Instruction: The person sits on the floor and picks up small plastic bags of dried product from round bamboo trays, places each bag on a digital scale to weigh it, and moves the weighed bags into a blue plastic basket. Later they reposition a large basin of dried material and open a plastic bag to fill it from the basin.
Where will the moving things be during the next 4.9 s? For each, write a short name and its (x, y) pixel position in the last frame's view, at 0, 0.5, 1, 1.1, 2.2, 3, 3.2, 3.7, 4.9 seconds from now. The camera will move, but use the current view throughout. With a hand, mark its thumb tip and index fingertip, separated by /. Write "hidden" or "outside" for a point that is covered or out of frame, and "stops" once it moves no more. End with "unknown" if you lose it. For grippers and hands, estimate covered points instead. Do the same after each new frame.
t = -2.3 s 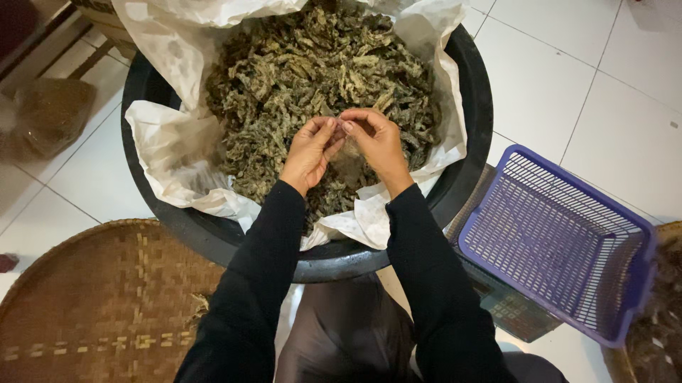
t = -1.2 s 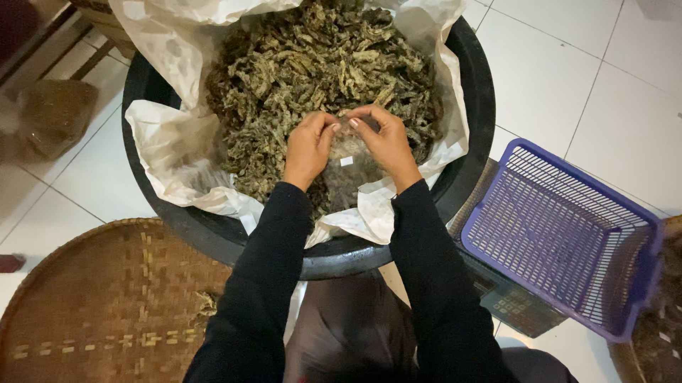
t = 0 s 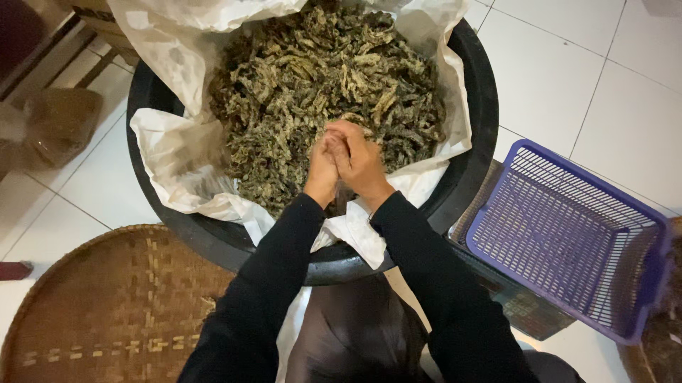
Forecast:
small clear plastic bag: (342, 189) (372, 161) (373, 174) (373, 174) (351, 164) (325, 122) (329, 106) (371, 95) (337, 156)
left hand: (336, 132)/(350, 133) (381, 156)/(378, 165) (378, 155)/(376, 156) (377, 155)/(376, 156) (342, 131)/(337, 128) (349, 138)/(345, 130) (357, 142)/(354, 133) (384, 167)/(384, 156) (283, 106)/(285, 109)
right hand: (338, 134)/(340, 120) (400, 97)/(407, 85) (398, 95)/(406, 83) (400, 95)/(407, 83) (348, 121)/(353, 103) (362, 125)/(351, 109) (364, 121)/(356, 98) (388, 104)/(391, 84) (317, 156)/(302, 126)

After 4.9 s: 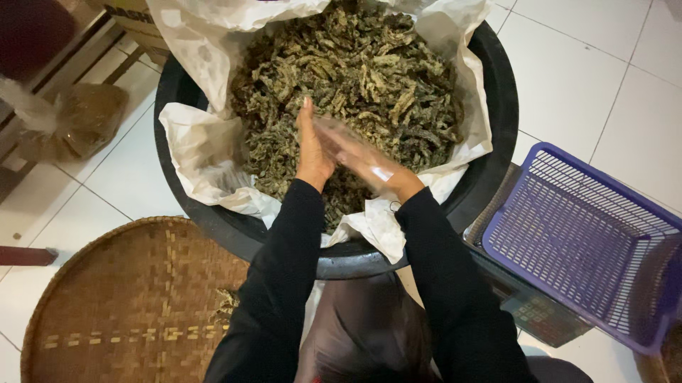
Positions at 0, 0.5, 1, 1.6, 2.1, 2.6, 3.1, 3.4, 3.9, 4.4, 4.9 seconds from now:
small clear plastic bag: (355, 155) (331, 148) (330, 148) (334, 144) (314, 132) (312, 132) (319, 128) stops
pale dried leaf chip: hidden hidden hidden hidden hidden hidden (410, 111) (398, 122) hidden hidden hidden
left hand: (304, 105)/(304, 108) (263, 111)/(298, 86) (265, 114)/(291, 76) (312, 107)/(315, 90) (279, 102)/(290, 98) (248, 110)/(281, 113) (257, 109)/(292, 111) (255, 107)/(290, 107) (254, 110)/(287, 112) stops
right hand: (337, 155)/(322, 125) (321, 156)/(311, 127) (319, 162)/(308, 133) (322, 151)/(311, 118) (344, 164)/(321, 148) (400, 108)/(390, 97) (425, 108)/(428, 104) (410, 118)/(408, 107) (382, 127)/(395, 105) (360, 132)/(354, 123) (412, 132)/(411, 128)

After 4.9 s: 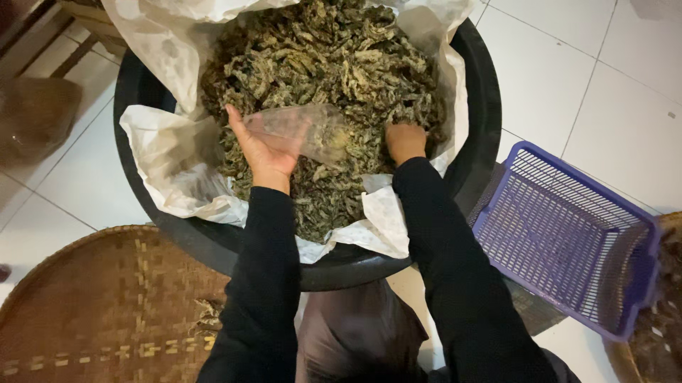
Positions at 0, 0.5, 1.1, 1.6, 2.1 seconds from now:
left hand: (229, 110)/(261, 112) (232, 107)/(263, 107) (230, 110)/(258, 109) (226, 112)/(244, 118) (222, 116)/(272, 111)
right hand: (393, 129)/(392, 126) (390, 102)/(394, 96) (364, 111)/(359, 107) (411, 135)/(417, 138) (392, 138)/(393, 136)

